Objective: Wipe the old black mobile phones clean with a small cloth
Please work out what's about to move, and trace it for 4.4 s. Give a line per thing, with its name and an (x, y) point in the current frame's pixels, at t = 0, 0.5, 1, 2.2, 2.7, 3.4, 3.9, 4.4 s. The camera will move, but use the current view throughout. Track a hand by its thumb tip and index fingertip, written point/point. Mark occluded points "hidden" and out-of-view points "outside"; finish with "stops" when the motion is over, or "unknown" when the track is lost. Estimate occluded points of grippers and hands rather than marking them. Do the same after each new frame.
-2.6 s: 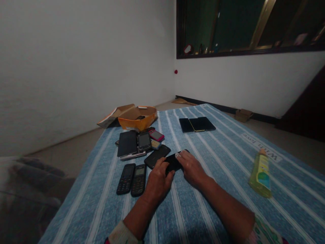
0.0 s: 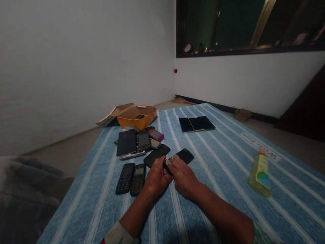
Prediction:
small white cloth: (168, 163) (173, 161) (181, 153) (175, 156) (167, 163) (167, 163) (181, 155) (179, 158)
right hand: (174, 172)/(166, 164) (177, 172)/(170, 163) (182, 164)/(175, 157) (176, 164)/(171, 158) (168, 172)/(163, 167) (169, 173)/(164, 166) (179, 166)/(177, 157) (176, 171)/(173, 162)

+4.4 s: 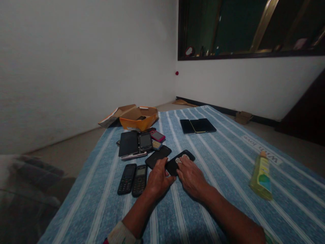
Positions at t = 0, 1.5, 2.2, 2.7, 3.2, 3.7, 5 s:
small white cloth: (180, 159) (177, 155) (179, 155) (193, 151) (179, 153) (194, 151) (177, 161)
left hand: (172, 177)/(169, 159) (173, 176)/(169, 159) (176, 173)/(170, 161) (174, 174)/(171, 157) (174, 172)/(177, 155) (173, 174)/(177, 155) (175, 175)/(172, 158)
right hand: (178, 172)/(175, 163) (174, 161)/(172, 159) (180, 164)/(176, 158) (195, 152)/(187, 147) (184, 160)/(175, 157) (197, 153)/(188, 145) (179, 172)/(170, 168)

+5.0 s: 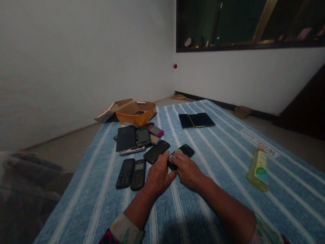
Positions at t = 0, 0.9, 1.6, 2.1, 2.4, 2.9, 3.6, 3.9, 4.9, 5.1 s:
black smartphone: (182, 155) (181, 155) (181, 153) (178, 155) (180, 154) (182, 154) (182, 155) (183, 158) (186, 142) (194, 128)
small white cloth: (175, 155) (176, 159) (170, 155) (185, 150) (187, 150) (194, 143) (199, 142) stops
left hand: (173, 169)/(170, 153) (172, 172)/(170, 155) (172, 172)/(171, 154) (174, 169)/(170, 153) (178, 166)/(172, 151) (179, 166)/(173, 152) (180, 164)/(172, 154) (178, 167)/(172, 159) (173, 159)/(167, 141) (175, 161)/(172, 149)
right hand: (177, 166)/(168, 163) (186, 173)/(173, 164) (171, 165)/(163, 160) (191, 159)/(180, 153) (192, 161)/(181, 154) (191, 151)/(189, 149) (194, 150)/(195, 146) (190, 170)/(184, 147) (189, 153)/(189, 137) (195, 137)/(199, 124)

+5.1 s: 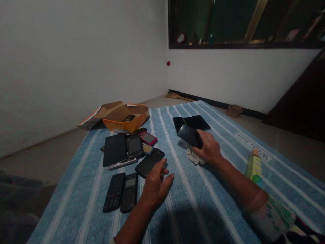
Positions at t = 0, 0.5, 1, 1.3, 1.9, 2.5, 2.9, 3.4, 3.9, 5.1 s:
black smartphone: (190, 136) (193, 123) (192, 123) (190, 122) (187, 120) (192, 123) stops
black rounded smartphone: (150, 162) (150, 162) (150, 162) (150, 162) (150, 162) (150, 162) (150, 162) (150, 162) (150, 161) (174, 166)
small white cloth: (194, 157) (194, 157) (194, 157) (194, 157) (194, 157) (194, 157) (189, 157) (192, 156) (192, 156) (174, 171)
left hand: (171, 175)/(167, 160) (169, 177)/(169, 167) (168, 178)/(170, 170) (169, 178)/(170, 170) (169, 178)/(169, 170) (168, 178)/(169, 170) (169, 177)/(170, 171) (154, 169)/(153, 160) (150, 168)/(146, 158) (175, 175)/(168, 159)
right hand: (192, 145)/(195, 131) (194, 130)/(200, 120) (191, 129)/(198, 120) (187, 128)/(195, 120) (176, 127)/(183, 121) (177, 132)/(182, 131) (185, 160)/(185, 158) (190, 157)/(187, 158) (191, 157)/(187, 150) (178, 172)/(170, 167)

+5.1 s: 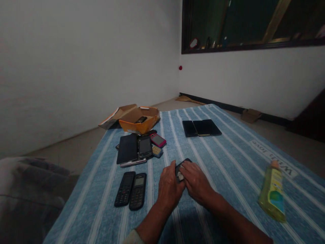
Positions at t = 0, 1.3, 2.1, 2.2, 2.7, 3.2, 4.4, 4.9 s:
black rounded smartphone: (182, 169) (183, 173) (187, 174) (187, 174) stops
small white cloth: (181, 175) (189, 164) (204, 170) (206, 171) (208, 176) (207, 180) (192, 193) (172, 174)
left hand: (182, 178)/(176, 161) (183, 183)/(182, 167) (186, 182)/(186, 170) (186, 183)/(186, 171) (183, 183)/(179, 163) (183, 181)/(178, 161) (181, 175)/(185, 174) (164, 170)/(169, 164)
right hand: (185, 176)/(177, 170) (198, 172)/(188, 165) (205, 169)/(197, 160) (205, 166)/(200, 158) (204, 165)/(202, 160) (203, 167)/(200, 163) (224, 166)/(221, 158) (260, 161)/(269, 152)

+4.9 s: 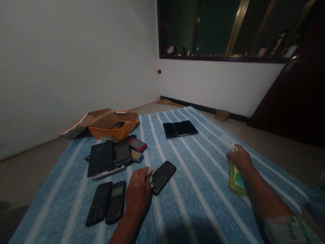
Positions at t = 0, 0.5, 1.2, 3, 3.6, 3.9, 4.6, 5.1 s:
small white cloth: (151, 176) (156, 175) (157, 173) (162, 177) (170, 192) (182, 168) (170, 164) (168, 165)
yellow spray bottle: (237, 174) (217, 169) (208, 182) (222, 178) stops
left hand: (146, 177)/(150, 170) (162, 184)/(156, 171) (160, 185)/(154, 166) (159, 177)/(160, 174) (173, 184)/(176, 191) (169, 187)/(166, 174) (165, 191)/(164, 174) (165, 190)/(163, 174)
right hand: (229, 154)/(234, 145) (208, 149)/(210, 134) (192, 163)/(191, 144) (219, 153)/(223, 150) (173, 190)/(163, 182) (186, 168)/(178, 167) (173, 170)/(170, 173) (170, 171)/(168, 174)

